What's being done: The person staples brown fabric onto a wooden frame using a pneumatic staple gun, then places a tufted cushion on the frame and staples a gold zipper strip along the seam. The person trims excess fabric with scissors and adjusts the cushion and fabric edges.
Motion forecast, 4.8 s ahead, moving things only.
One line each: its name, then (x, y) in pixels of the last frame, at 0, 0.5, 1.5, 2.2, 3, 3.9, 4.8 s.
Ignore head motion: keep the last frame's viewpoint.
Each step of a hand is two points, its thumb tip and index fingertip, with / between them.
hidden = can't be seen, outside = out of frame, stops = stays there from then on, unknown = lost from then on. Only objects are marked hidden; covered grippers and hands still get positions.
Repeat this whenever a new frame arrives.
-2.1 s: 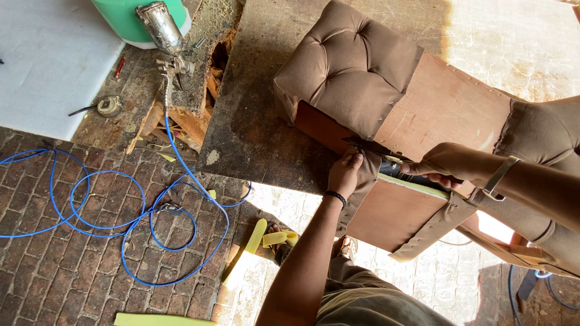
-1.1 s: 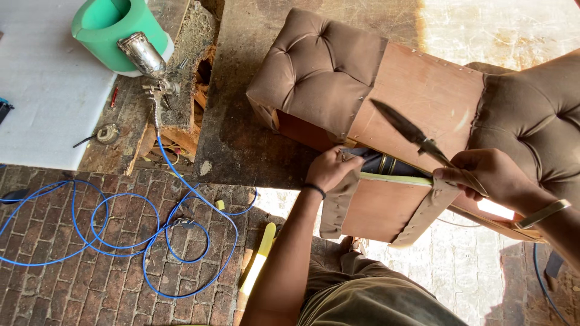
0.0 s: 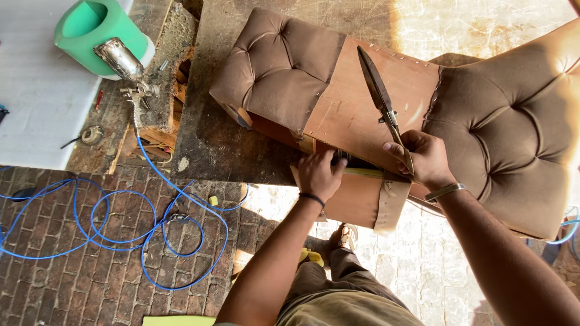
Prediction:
large metal scissors: (388, 114) (375, 183) (360, 177) (379, 176) (449, 231) (422, 218) (407, 218)
brown upholstered panel with gold strip: (353, 197) (358, 196) (357, 195) (362, 199) (342, 190) (319, 211) (289, 200)
left hand: (341, 159)/(332, 153) (351, 184)/(328, 167) (344, 181)/(328, 169) (337, 193)/(322, 186) (395, 210)/(405, 195) (373, 219)/(380, 223) (347, 221)/(351, 225)
right hand: (386, 146)/(394, 153) (398, 201)/(410, 197) (387, 199)/(404, 191) (397, 206)/(421, 207) (432, 255)/(433, 274) (426, 245)/(437, 245) (419, 246)/(434, 248)

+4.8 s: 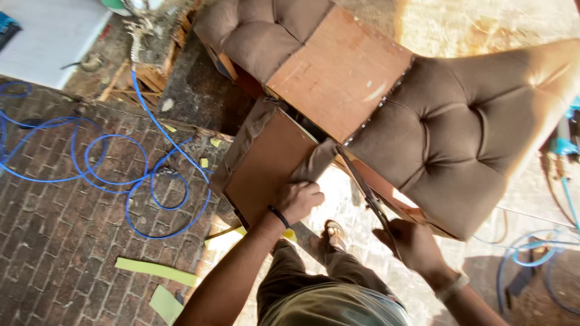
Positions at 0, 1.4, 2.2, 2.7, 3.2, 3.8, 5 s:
large metal scissors: (372, 203) (394, 209) (385, 211) (371, 206) (369, 210) (368, 204) (391, 186)
brown upholstered panel with gold strip: (268, 168) (272, 179) (273, 180) (272, 180) (268, 181) (269, 180) (290, 180)
left hand: (319, 199)/(321, 203) (320, 174)/(314, 151) (323, 174)/(315, 152) (322, 177)/(315, 154) (319, 182)/(313, 156) (316, 183)/(310, 159) (330, 185)/(319, 171)
right hand: (376, 230)/(391, 236) (378, 228)/(389, 231) (391, 232)/(399, 248) (373, 230)/(384, 248) (369, 238)/(378, 249) (367, 235)/(381, 248) (390, 213)/(409, 225)

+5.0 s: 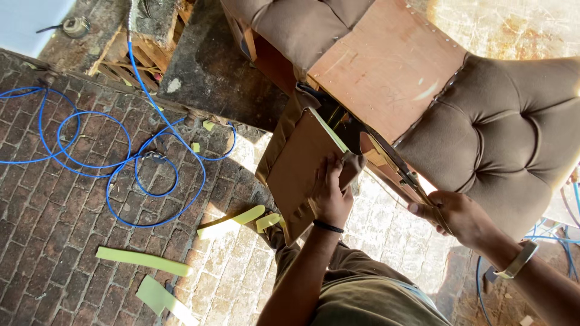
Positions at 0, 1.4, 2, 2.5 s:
large metal scissors: (410, 179) (343, 169) (282, 139) (196, 77)
brown upholstered panel with gold strip: (304, 169) (234, 187) (184, 171) (141, 143)
left hand: (345, 176)/(337, 161) (188, 207)/(171, 197) (110, 175)/(114, 163) (43, 133)/(55, 129)
right hand: (410, 207)/(424, 219) (344, 187)/(356, 204) (283, 159)/(293, 171) (199, 95)/(205, 103)

